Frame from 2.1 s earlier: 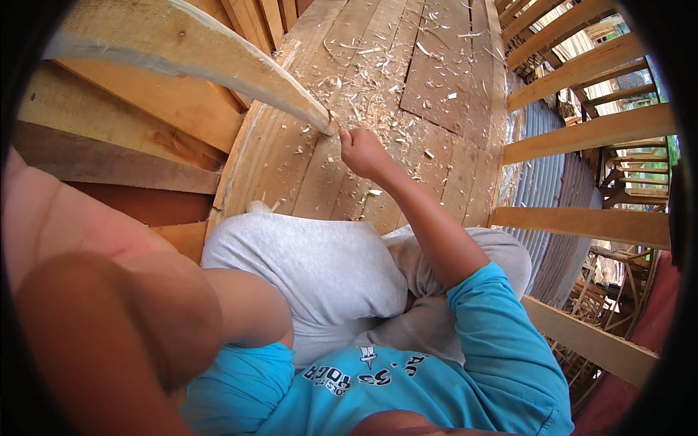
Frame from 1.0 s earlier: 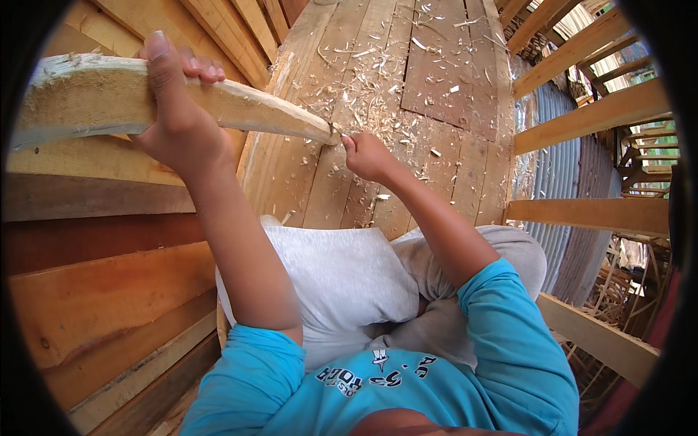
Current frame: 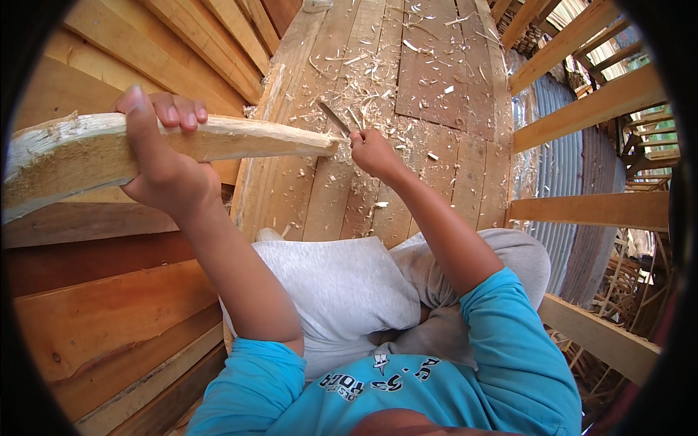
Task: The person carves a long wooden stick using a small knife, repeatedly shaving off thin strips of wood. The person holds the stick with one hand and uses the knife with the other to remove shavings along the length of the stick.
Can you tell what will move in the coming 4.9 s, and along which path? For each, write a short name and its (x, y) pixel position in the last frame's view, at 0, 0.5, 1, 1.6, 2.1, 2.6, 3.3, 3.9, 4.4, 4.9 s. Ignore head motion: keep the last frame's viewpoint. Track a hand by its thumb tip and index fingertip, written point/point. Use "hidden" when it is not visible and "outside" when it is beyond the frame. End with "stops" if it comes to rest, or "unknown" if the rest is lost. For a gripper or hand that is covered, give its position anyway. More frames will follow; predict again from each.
long wooden stick: (191, 140) (195, 144) (205, 143) (201, 143) (196, 148) (199, 149) (186, 154) (166, 184) (132, 214) (126, 221)
small knife: (341, 125) (357, 127) (366, 131) (363, 107) (361, 105) (370, 120) (384, 120) (368, 108) (331, 190) (342, 142)
left hand: (140, 88)/(150, 115) (127, 107)/(145, 128) (123, 114)/(143, 137) (111, 128)/(136, 147) (120, 125)/(142, 149) (116, 125)/(144, 146) (101, 134)/(120, 144) (102, 129)/(105, 130) (76, 161)/(75, 158) (66, 172)/(69, 168)
right hand: (352, 137)/(356, 148) (359, 141)/(357, 145) (364, 139)/(361, 139) (365, 117)/(361, 128) (362, 109)/(370, 133) (366, 110)/(375, 130) (372, 101)/(393, 127) (384, 130)/(383, 126) (356, 187)/(347, 182) (364, 149)/(363, 145)

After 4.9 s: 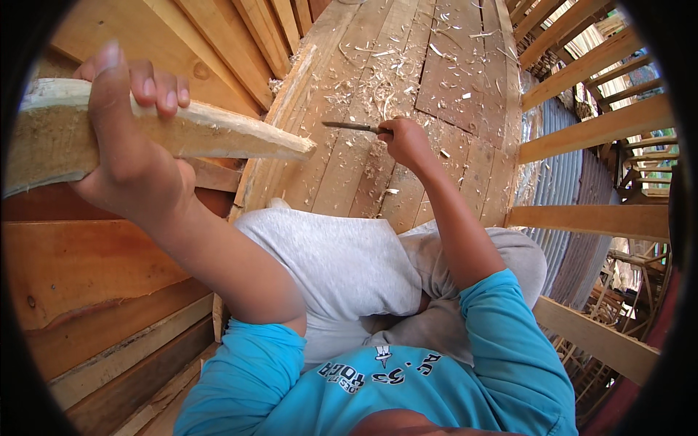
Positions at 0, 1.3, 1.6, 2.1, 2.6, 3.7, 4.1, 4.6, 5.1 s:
long wooden stick: (169, 129) (174, 82) (170, 87) (144, 92) (163, 58) outside outside (344, 7) (308, 10)
small knife: (362, 128) (425, 129) (426, 142) (395, 121) (391, 111) (363, 129) (343, 94) (376, 120) (348, 82)
left hand: (121, 54)/(122, 56) (199, 21)/(182, 35) (191, 26)/(181, 42) (171, 36)/(164, 54) (234, 11)/(216, 25) outside outside outside outside
right hand: (383, 137)/(381, 133) (443, 143)/(441, 134) (448, 148)/(448, 138) (415, 139)/(413, 131) (389, 128)/(392, 130) (363, 133)/(361, 152) (358, 122)/(354, 137) (379, 132)/(375, 151) (363, 122)/(362, 137)

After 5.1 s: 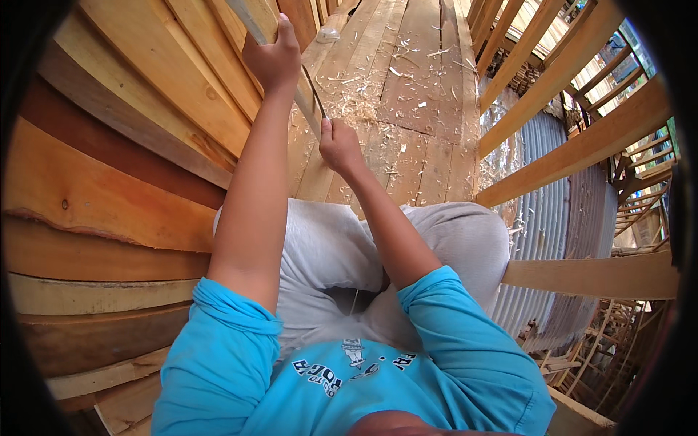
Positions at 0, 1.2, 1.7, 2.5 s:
long wooden stick: (278, 49) (257, 49) (253, 47) (310, 36)
small knife: (317, 100) (331, 127) (331, 99) (348, 142)
left hand: (287, 19)/(281, 23) (268, 30)/(259, 33) (261, 33)/(254, 36) (320, 19)/(313, 22)
right hand: (329, 128)/(333, 143) (335, 137)/(340, 152) (330, 118)/(334, 128) (342, 135)/(348, 148)

